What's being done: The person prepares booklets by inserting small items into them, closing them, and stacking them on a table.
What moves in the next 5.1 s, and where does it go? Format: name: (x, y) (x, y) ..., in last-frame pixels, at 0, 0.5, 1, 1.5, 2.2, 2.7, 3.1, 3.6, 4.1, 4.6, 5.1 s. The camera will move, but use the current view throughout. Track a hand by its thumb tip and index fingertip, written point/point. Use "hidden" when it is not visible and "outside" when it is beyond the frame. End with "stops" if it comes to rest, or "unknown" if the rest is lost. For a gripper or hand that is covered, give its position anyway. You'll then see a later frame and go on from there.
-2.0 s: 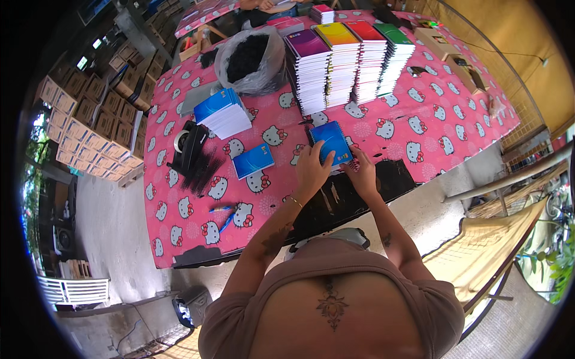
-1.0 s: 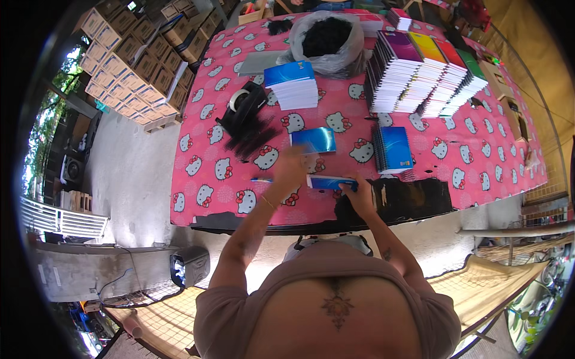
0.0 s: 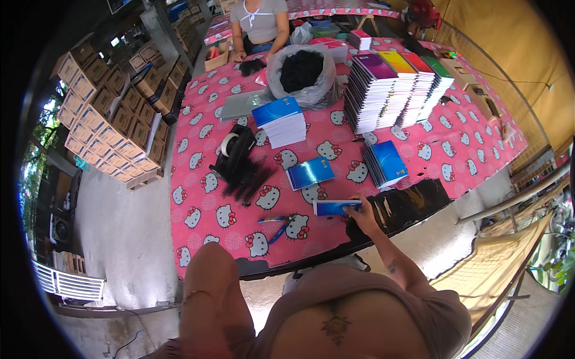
blue notebook: (338, 207) (338, 208) (338, 209) (338, 211) (337, 210) (341, 212) (331, 213) (323, 217) (322, 220) (334, 212) (344, 200)
black spiral coil: hidden hidden hidden hidden hidden (304, 213) (289, 206) (288, 210) (290, 213) (309, 208) (314, 193)
right hand: (344, 209)/(348, 201) (344, 210)/(348, 203) (345, 211)/(348, 203) (343, 215)/(342, 206) (341, 210)/(337, 206) (344, 206)/(338, 200) (337, 211)/(331, 203) (332, 215)/(325, 206) (334, 215)/(329, 205) (344, 206)/(338, 198) (348, 195)/(344, 189)

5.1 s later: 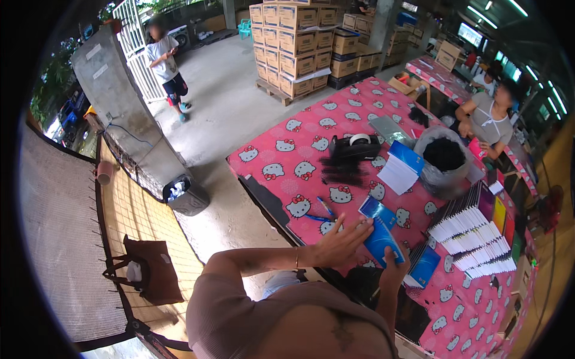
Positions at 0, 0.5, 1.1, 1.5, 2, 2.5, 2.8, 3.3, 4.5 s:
blue notebook: (384, 244) (384, 249) (370, 246) (360, 251) (366, 255) (366, 246) (370, 245) (381, 249) (358, 238)
black spiral coil: (374, 221) (384, 228) (374, 230) (363, 236) (372, 243) (374, 237) (378, 238) (390, 246) (359, 235)
left hand: (364, 250)/(374, 220) (373, 257)/(388, 223) (368, 233)/(367, 225) (357, 241)/(360, 230) (358, 260)/(377, 230) (356, 261)/(377, 229) (356, 271)/(378, 240) (369, 280)/(389, 252) (351, 239)/(358, 226)
right hand: (385, 247)/(387, 243) (384, 252)/(385, 248) (374, 252)/(376, 246) (363, 256)/(368, 249) (367, 258)/(369, 254) (366, 253)/(367, 250) (368, 253)/(369, 249) (379, 260)/(383, 256) (355, 244)/(361, 233)

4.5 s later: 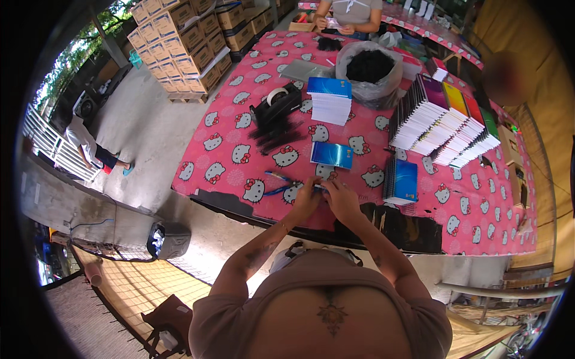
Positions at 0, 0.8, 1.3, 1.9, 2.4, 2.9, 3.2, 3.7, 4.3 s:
blue notebook: (325, 188) (327, 187) (324, 188) (325, 190) (323, 191) (389, 175) (407, 179) stops
blue notebook: (332, 155) (332, 155) (332, 155) (332, 155) (332, 155) (332, 155) (332, 155) (337, 152) (343, 201)
blue-handled pliers: (282, 183) (275, 182) (301, 177) (293, 189) (293, 189) (279, 183) (274, 185) stops
black spiral coil: (325, 185) (330, 178) (327, 180) (328, 183) (327, 183) (403, 176) hidden hidden hidden
left hand: (321, 192)/(320, 177) (287, 188)/(287, 173) (315, 184)/(315, 175) (297, 184)/(305, 186) (305, 191)/(308, 185) (291, 187)/(292, 175) (314, 175)/(317, 163) (329, 170)/(338, 162) (295, 152)/(292, 142)
right hand: (327, 195)/(325, 182) (325, 181)/(325, 175) (323, 187)/(324, 179) (323, 186)/(325, 180) (323, 184)/(325, 179) (396, 177)/(405, 170) (416, 179)/(423, 178) (378, 184)/(387, 172) (346, 205)/(348, 199)

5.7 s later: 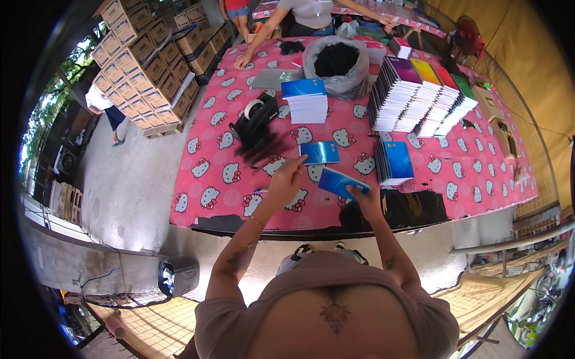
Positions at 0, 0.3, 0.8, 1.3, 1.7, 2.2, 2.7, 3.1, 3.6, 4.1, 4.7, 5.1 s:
blue notebook: (344, 184) (340, 182) (336, 190) (347, 190) (352, 189) (366, 181) (360, 175) (357, 174) (347, 170) (343, 187) (330, 202) (329, 200)
black spiral coil: (304, 162) (306, 167) (310, 173) (327, 166) (339, 170) (354, 163) (357, 162) (359, 165) (351, 161) (345, 183) (332, 199) (333, 195)
left hand: (303, 169)/(303, 158) (306, 175)/(308, 168) (311, 181)/(313, 171) (336, 193)/(328, 161) (346, 192)/(336, 154) (361, 193)/(350, 158) (365, 185)/(349, 146) (364, 186)/(351, 148) (365, 201)/(356, 163) (342, 185)/(343, 178) (334, 203)/(332, 196) (337, 212)/(336, 185)
right hand: (348, 187)/(347, 184) (345, 185)/(344, 177) (341, 192)/(341, 183) (349, 193)/(351, 184) (356, 188)/(355, 179) (363, 182)/(363, 173) (355, 182)/(354, 172) (357, 174)/(360, 156) (353, 175)/(358, 153) (339, 189)/(337, 184) (330, 206)/(334, 193) (329, 208)/(330, 201)

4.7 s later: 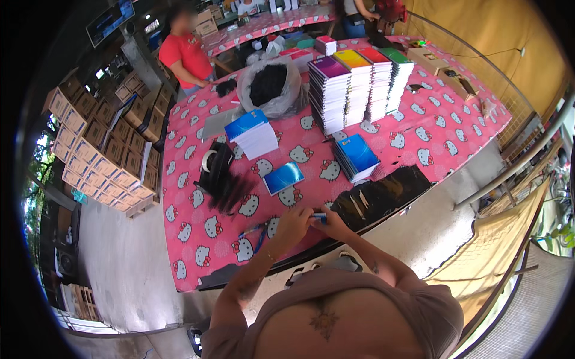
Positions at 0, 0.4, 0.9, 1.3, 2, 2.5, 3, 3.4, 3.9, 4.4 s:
blue notebook: (311, 218) (308, 217) (305, 196) (300, 192) (310, 202) (321, 209) (312, 208) (309, 203) stops
blue-handled pliers: (256, 235) (256, 235) (256, 235) (256, 235) (256, 235) (256, 235) (260, 232) (262, 232) (297, 223) (295, 221)
black spiral coil: (312, 215) (310, 211) (308, 195) (298, 188) (307, 197) (315, 201) (310, 200) (307, 195) stops
left hand: (315, 218)/(311, 212) (320, 225)/(308, 201) (316, 220)/(303, 199) (303, 208)/(302, 193) (299, 204)/(296, 197) (300, 208)/(299, 202) (268, 228)/(256, 215) (259, 228)/(257, 225) (284, 219)/(290, 220) (285, 215)/(293, 214)
right hand: (313, 222)/(312, 208) (313, 224)/(311, 217) (305, 221)/(312, 189) (306, 222)/(303, 189) (308, 203)/(304, 194) (307, 216)/(305, 204) (302, 206)/(300, 200) (300, 203)/(296, 195) stops

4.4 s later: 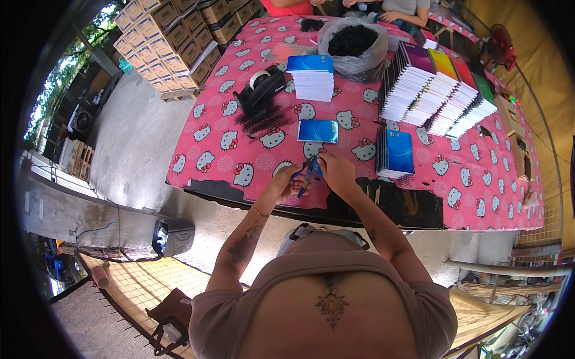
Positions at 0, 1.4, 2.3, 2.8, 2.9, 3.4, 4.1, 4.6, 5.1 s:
blue notebook: (325, 167) (400, 148) stops
blue notebook: (317, 131) (317, 131) (317, 131) (316, 131) (320, 131) (340, 172) (339, 175) (336, 174) (341, 165)
blue-handled pliers: (304, 176) (284, 174) (284, 174) (284, 174) (284, 174) (284, 174) (284, 174) (284, 174) hidden
black spiral coil: (326, 158) (385, 145) stops
black spiral coil: hidden hidden hidden hidden hidden hidden hidden (270, 130) (308, 149)
left hand: (299, 166)/(306, 169) (394, 167)/(392, 150) (396, 145)/(394, 149) (314, 145)/(322, 134) (316, 144)/(324, 136) (329, 172)/(337, 159) (308, 148)/(308, 133) (282, 137)/(279, 131) (308, 157)/(309, 147)
right hand: (320, 160)/(321, 156) (403, 157)/(411, 146) (401, 144)/(392, 147) (430, 158)/(434, 151) (419, 158)/(424, 149) (345, 178)/(350, 167) (343, 179)/(344, 174) (340, 178)/(341, 172) (348, 168)/(347, 160)

